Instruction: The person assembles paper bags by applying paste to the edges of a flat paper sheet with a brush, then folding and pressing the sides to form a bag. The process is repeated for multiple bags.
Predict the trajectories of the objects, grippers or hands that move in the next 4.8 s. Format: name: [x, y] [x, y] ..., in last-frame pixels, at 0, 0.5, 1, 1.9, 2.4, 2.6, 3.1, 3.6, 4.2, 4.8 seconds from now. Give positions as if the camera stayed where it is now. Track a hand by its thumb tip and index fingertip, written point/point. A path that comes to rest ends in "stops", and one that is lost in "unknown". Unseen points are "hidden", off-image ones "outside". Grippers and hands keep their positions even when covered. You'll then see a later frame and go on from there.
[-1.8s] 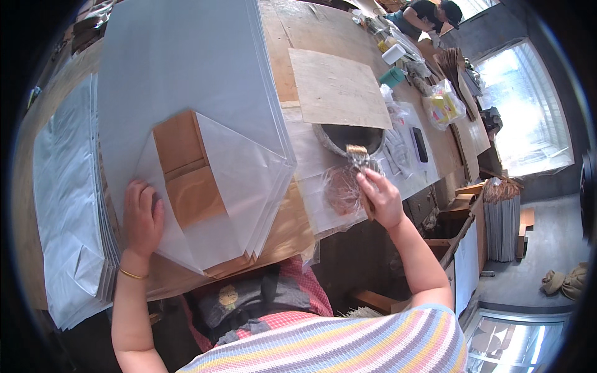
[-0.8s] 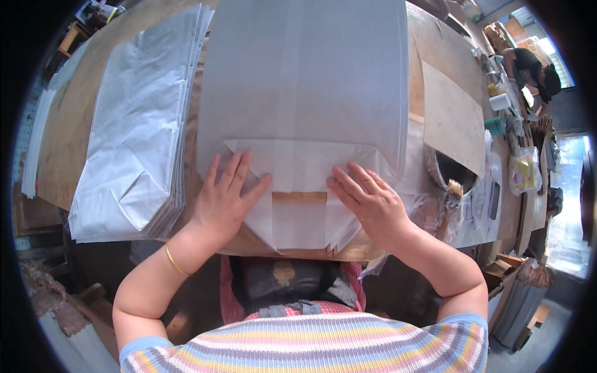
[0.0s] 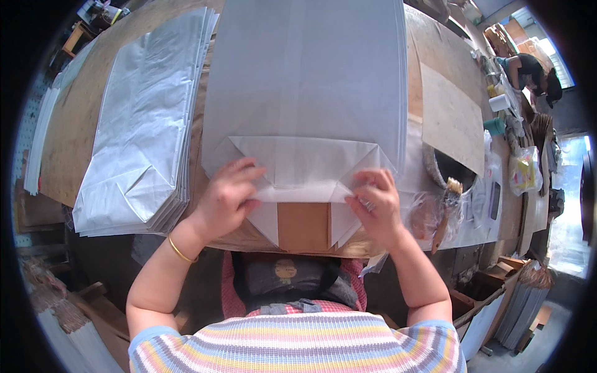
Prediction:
white paper bag with brown lining: [304, 103] [305, 106] [306, 96] [131, 100] [145, 121] stops
white paper bag with brown lining: [304, 227] [304, 227] [304, 227] [304, 227] [304, 227] [310, 93] [308, 108] [303, 106] [312, 108] [326, 121]
left hand: [255, 201]/[246, 195] [271, 152]/[252, 159] [285, 196]/[287, 148] [104, 180]/[108, 155] [126, 221]/[133, 186] [245, 155]/[245, 128] [234, 152]/[231, 148] [272, 197]/[281, 150] [250, 148]/[251, 119] [272, 139]/[267, 122]
right hand: [352, 197]/[355, 194] [336, 158]/[352, 164] [297, 200]/[312, 154] [333, 187]/[330, 163] [360, 176]/[364, 152] [362, 150]/[369, 129] [368, 158]/[369, 145] [326, 191]/[317, 149] [358, 147]/[355, 133] [353, 150]/[355, 133]

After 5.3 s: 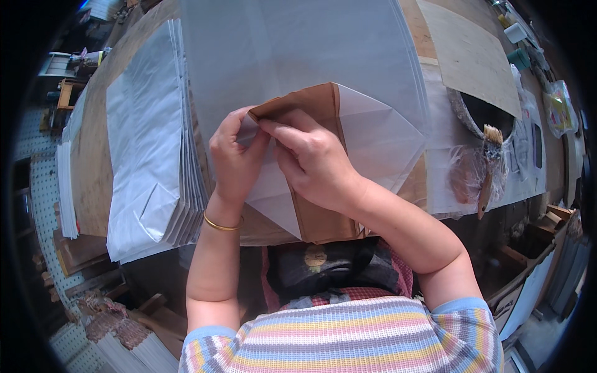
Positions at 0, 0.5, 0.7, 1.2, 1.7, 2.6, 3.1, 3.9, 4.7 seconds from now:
white paper bag with brown lining: [298, 93] [288, 92] [267, 97] [263, 100] [265, 103] [247, 95] [266, 99] [269, 92] [283, 94]
left hand: [264, 126]/[258, 110] [244, 134]/[262, 121] [247, 116]/[265, 106] [262, 112]/[271, 113] [265, 116]/[275, 113] [294, 105]/[292, 110] [292, 83]/[282, 86] [266, 173]/[262, 156] [244, 155]/[255, 124]
right hand: [281, 149]/[266, 126] [268, 140]/[268, 132] [258, 156]/[268, 157] [337, 112]/[345, 85] [359, 102]/[348, 83] [316, 125]/[320, 123] [341, 189]/[332, 163] [392, 146]/[373, 114] [383, 161]/[373, 119]

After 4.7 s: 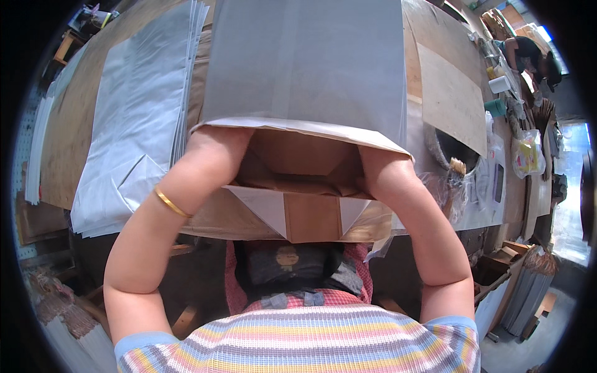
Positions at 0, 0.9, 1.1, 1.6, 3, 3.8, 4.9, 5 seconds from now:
paste brush with wooden handle: [454, 185] [454, 185] [453, 190] [469, 160] [384, 137] [379, 167] [340, 96] [337, 97]
white paper bag with brown lining: [306, 98] [306, 87] [314, 82] [316, 79] [297, 93] [305, 97] [301, 100] [299, 104]
left hand: [235, 149]/[252, 122] [267, 165]/[261, 146] [268, 184]/[261, 151] [249, 191]/[250, 161] [256, 163]/[254, 160] [262, 135]/[261, 136] [240, 135]/[235, 109] [260, 130]/[252, 100]
right hand: [358, 177]/[356, 140] [409, 176]/[411, 162] [453, 206]/[448, 186] [458, 152]/[458, 154] [387, 142]/[386, 131] [377, 160]/[380, 159] [374, 112]/[352, 95] [372, 112]/[350, 95]

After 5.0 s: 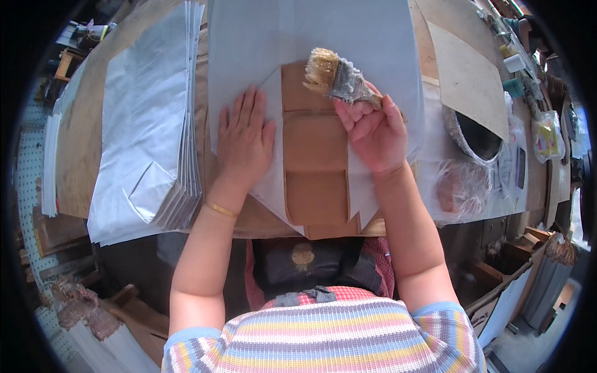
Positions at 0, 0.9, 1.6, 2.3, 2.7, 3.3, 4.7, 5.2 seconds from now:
paste brush with wooden handle: [349, 84] [346, 87] [348, 95] [346, 171] [379, 184] [317, 147] [340, 110] [368, 216]
white paper bag with brown lining: [310, 93] [315, 96] [315, 89] [316, 83] [315, 87] [320, 96] [316, 90] [318, 76]
left hand: [271, 124]/[260, 93] [259, 139]/[267, 105] [264, 184]/[268, 181] [289, 147]/[287, 145] [285, 132]/[282, 131] [284, 123]/[274, 117] [278, 169]/[279, 129] [286, 156]/[285, 115]
right hand: [388, 97]/[363, 80] [383, 99]/[359, 81] [392, 101]/[361, 84] [341, 204]/[336, 196] [376, 190]/[374, 167] [305, 147]/[309, 146] [368, 104]/[346, 98] [370, 232]/[363, 218]

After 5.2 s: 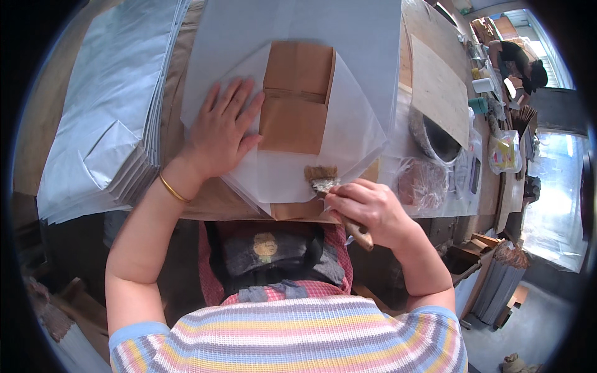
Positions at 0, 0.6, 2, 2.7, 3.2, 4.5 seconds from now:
paste brush with wooden handle: [336, 200] [275, 196] [328, 69] [333, 54] [433, 175] [436, 177]
left hand: [253, 136]/[260, 93] [251, 117]/[260, 98] [246, 124]/[245, 100] [247, 123]/[238, 104] [227, 122]/[224, 106] [232, 167]/[248, 154]
right hand: [337, 217]/[331, 202] [281, 213]/[267, 200] [309, 71]/[310, 60] [319, 57]/[322, 56] [433, 195]/[434, 181] [347, 193]/[340, 173]

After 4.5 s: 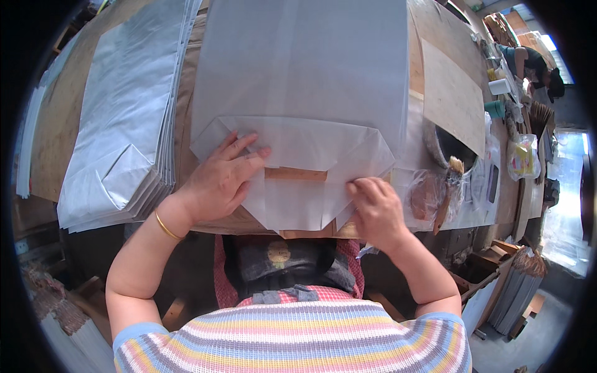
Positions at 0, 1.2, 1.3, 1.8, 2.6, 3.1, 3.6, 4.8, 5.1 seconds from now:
white paper bag with brown lining: [300, 98] [302, 84] [302, 76] [306, 76] [124, 63] [127, 106] [128, 97] stops
white paper bag with brown lining: hidden [304, 206] [304, 206] [304, 206] [304, 206] [304, 206] [309, 77] [306, 71] [307, 76]
left hand: [244, 184]/[259, 171] [261, 129]/[243, 134] [260, 133]/[242, 132] [276, 180]/[269, 125] [100, 156]/[101, 127] [88, 206]/[93, 173] [254, 136]/[243, 113] [249, 181]/[241, 125] [269, 123]/[258, 93]
right hand: [357, 208]/[350, 189] [331, 133]/[349, 144] [334, 134]/[350, 141] [305, 184]/[323, 136] [344, 148]/[339, 138] [347, 153]/[345, 139] [355, 144]/[367, 123] [339, 180]/[350, 127] [355, 124]/[352, 108]

